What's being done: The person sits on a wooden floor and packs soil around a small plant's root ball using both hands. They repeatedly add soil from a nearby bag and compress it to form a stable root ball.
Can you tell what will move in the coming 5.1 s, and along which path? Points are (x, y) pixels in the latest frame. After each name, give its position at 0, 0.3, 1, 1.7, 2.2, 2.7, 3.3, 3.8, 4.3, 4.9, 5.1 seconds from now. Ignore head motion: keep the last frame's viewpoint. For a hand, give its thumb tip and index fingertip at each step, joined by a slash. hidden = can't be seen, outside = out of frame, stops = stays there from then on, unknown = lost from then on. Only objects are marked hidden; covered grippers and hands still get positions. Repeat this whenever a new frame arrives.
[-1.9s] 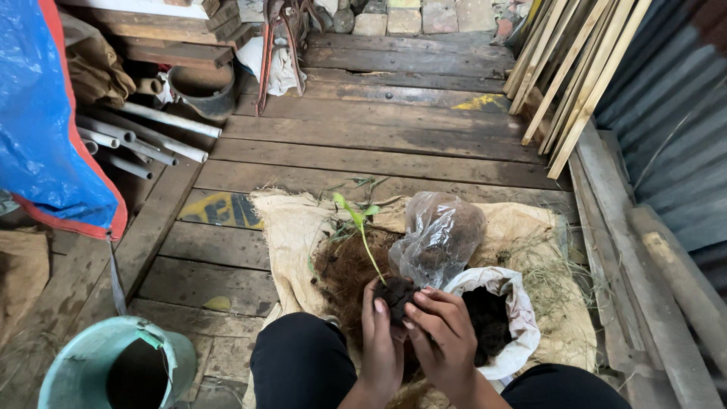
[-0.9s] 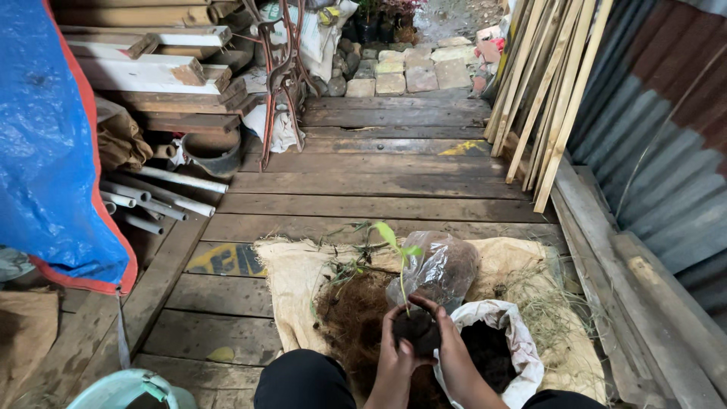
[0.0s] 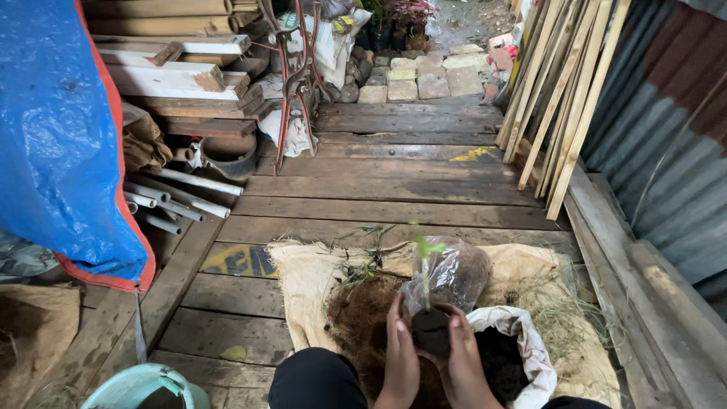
green seedling with dark soil root ball: (431, 327) (447, 338) (448, 359) (448, 361) (449, 362) (450, 363) (453, 353) (455, 347) (469, 345) (468, 349) (465, 353)
left hand: (396, 317)/(402, 296) (422, 324)/(434, 310) (430, 347)/(444, 334) (422, 343)/(439, 333) (427, 347)/(442, 334) (433, 346)/(446, 337) (437, 339)/(448, 335) (431, 334)/(436, 319) (460, 350)/(459, 335) (452, 351)/(461, 339) (452, 354)/(462, 343)
right hand: (456, 318)/(437, 310) (473, 330)/(453, 314) (462, 365)/(456, 340) (439, 368)/(451, 342) (448, 368)/(454, 341) (449, 361)/(454, 337) (457, 354)/(457, 328) (472, 338)/(463, 314) (470, 335)/(462, 315) (473, 334)/(466, 316) (477, 334)/(470, 317)

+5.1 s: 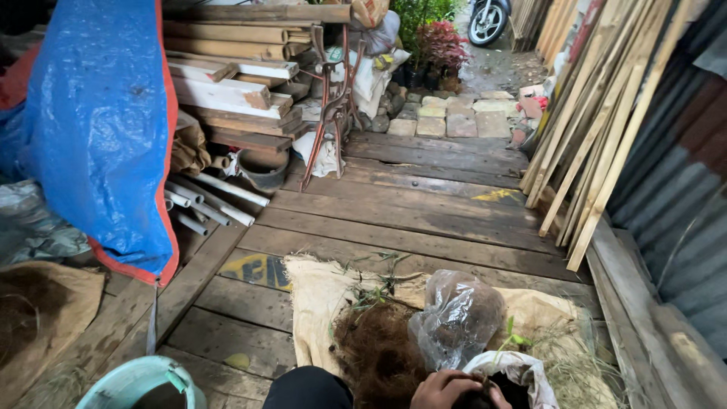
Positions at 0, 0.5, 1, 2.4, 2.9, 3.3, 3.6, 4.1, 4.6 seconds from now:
green seedling with dark soil root ball: (477, 396) (479, 398) (483, 396) (473, 392) (483, 393) (516, 356) (516, 317) (503, 314) (501, 316)
left hand: (465, 394)/(476, 384) (469, 399)/(476, 384) (471, 408)/(482, 399) (476, 402)/(474, 372) (479, 406)/(481, 368) (519, 408)/(503, 320) (521, 347)/(505, 278) (506, 347)/(504, 290) (499, 339)/(501, 298)
right hand: (491, 379)/(485, 360) (484, 378)/(479, 361) (481, 377)/(476, 362) (471, 374)/(470, 364) (479, 380)/(480, 368) (551, 356)/(518, 330) (548, 317)/(526, 289) (550, 306)/(504, 292) (507, 312)/(496, 298)

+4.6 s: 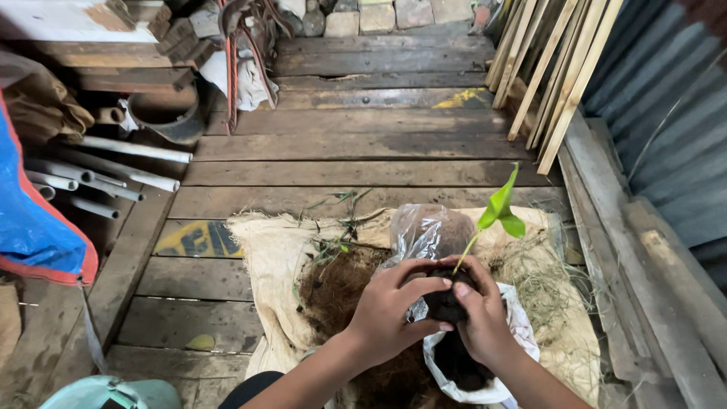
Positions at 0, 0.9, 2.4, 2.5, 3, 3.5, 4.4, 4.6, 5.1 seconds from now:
green seedling with dark soil root ball: (450, 294) (447, 291) (450, 300) (452, 303) (448, 304) (448, 311) (386, 264) (390, 263) (404, 276)
left hand: (447, 329)/(446, 281) (434, 312)/(426, 286) (441, 329)/(440, 299) (444, 335)/(441, 306) (450, 336)/(433, 275) (446, 354)/(442, 282) (368, 254)/(386, 241) (388, 257)/(395, 243) (413, 289)/(407, 253)
right hand: (458, 284)/(446, 264) (448, 301)/(444, 266) (462, 299)/(448, 271) (458, 297)/(445, 274) (466, 289)/(452, 273) (492, 306)/(463, 266) (476, 274)/(450, 252) (438, 290)/(436, 258) (424, 294)/(443, 237)

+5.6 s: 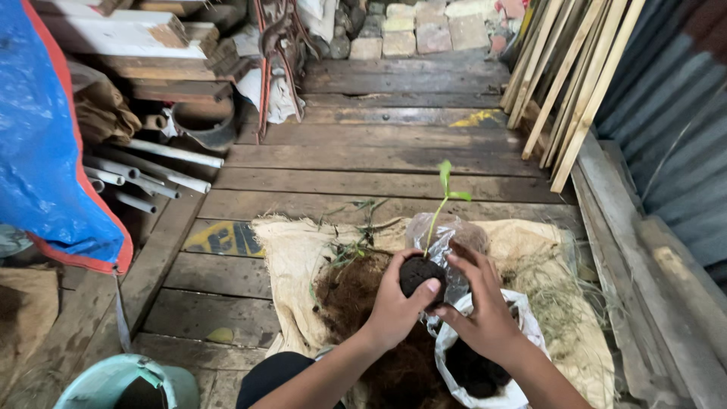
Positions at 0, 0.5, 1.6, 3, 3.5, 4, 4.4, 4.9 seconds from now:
green seedling with dark soil root ball: (423, 278) (421, 289) (446, 287) (483, 261) (453, 254) (451, 263) (454, 266) (458, 268)
left hand: (434, 284)/(425, 257) (433, 284)/(426, 267) (446, 306)/(430, 263) (460, 285)/(444, 242) (449, 283)/(425, 224) (450, 283)/(438, 239) (457, 297)/(437, 235) (452, 303)/(442, 260)
right hand: (433, 310)/(449, 255) (431, 318)/(438, 277) (457, 292)/(451, 274) (476, 258)/(481, 240) (480, 264)/(469, 236) (464, 275)/(466, 248) (473, 274)/(471, 248) (485, 269)/(468, 246)

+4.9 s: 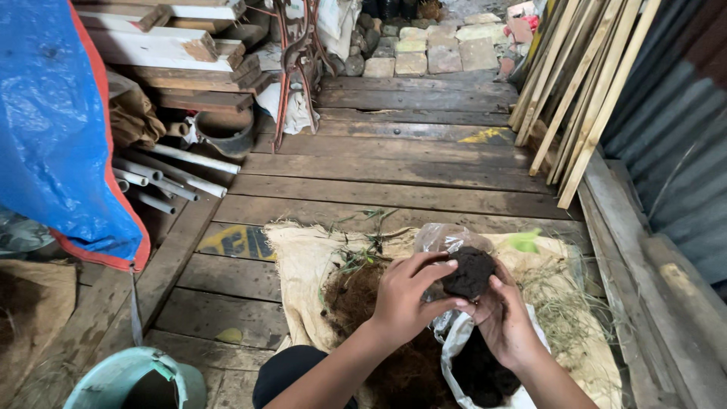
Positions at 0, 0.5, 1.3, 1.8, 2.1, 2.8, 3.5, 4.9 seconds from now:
green seedling with dark soil root ball: (468, 273) (473, 274) (477, 277) (490, 271) (492, 272) (477, 289) stops
left hand: (462, 306)/(453, 264) (460, 306)/(456, 272) (459, 301)/(456, 275) (473, 319)/(470, 272) (469, 316)/(470, 276) (474, 327)/(469, 278) (471, 327)/(466, 288) (481, 337)/(459, 270)
right hand: (494, 275)/(477, 253) (502, 273)/(477, 257) (499, 275)/(483, 257) (514, 272)/(498, 254) (510, 271)/(493, 254) (498, 285)/(479, 265) (473, 301)/(477, 268) (485, 294)/(478, 268)

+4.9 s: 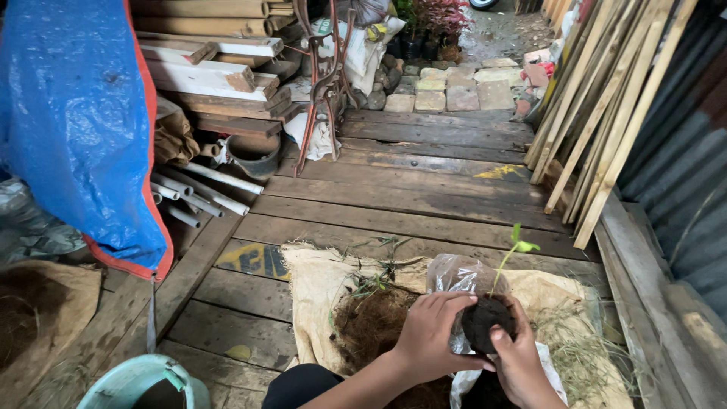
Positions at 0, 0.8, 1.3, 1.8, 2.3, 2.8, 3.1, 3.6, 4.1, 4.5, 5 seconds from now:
green seedling with dark soil root ball: (487, 324) (474, 315) (473, 313) (482, 313) (478, 315) (490, 314) (477, 315) (482, 316) (485, 320) (483, 326) (482, 327)
left hand: (491, 369)/(471, 299) (477, 348)/(462, 299) (477, 350)/(462, 302) (480, 357)/(468, 287) (477, 344)/(468, 284) (485, 355)/(476, 293) (481, 351)/(465, 286) (481, 354)/(471, 289) (490, 363)/(478, 294) (487, 367)/(474, 295) (485, 366)/(476, 296)
right hand: (496, 326)/(489, 300) (482, 319)/(489, 295) (502, 312)/(490, 294) (480, 316)/(490, 290) (467, 324)/(481, 291) (472, 321)/(489, 289) (466, 326)/(488, 286) (469, 329)/(480, 301) (470, 334)/(485, 296) (482, 341)/(481, 297) (475, 338)/(482, 295)

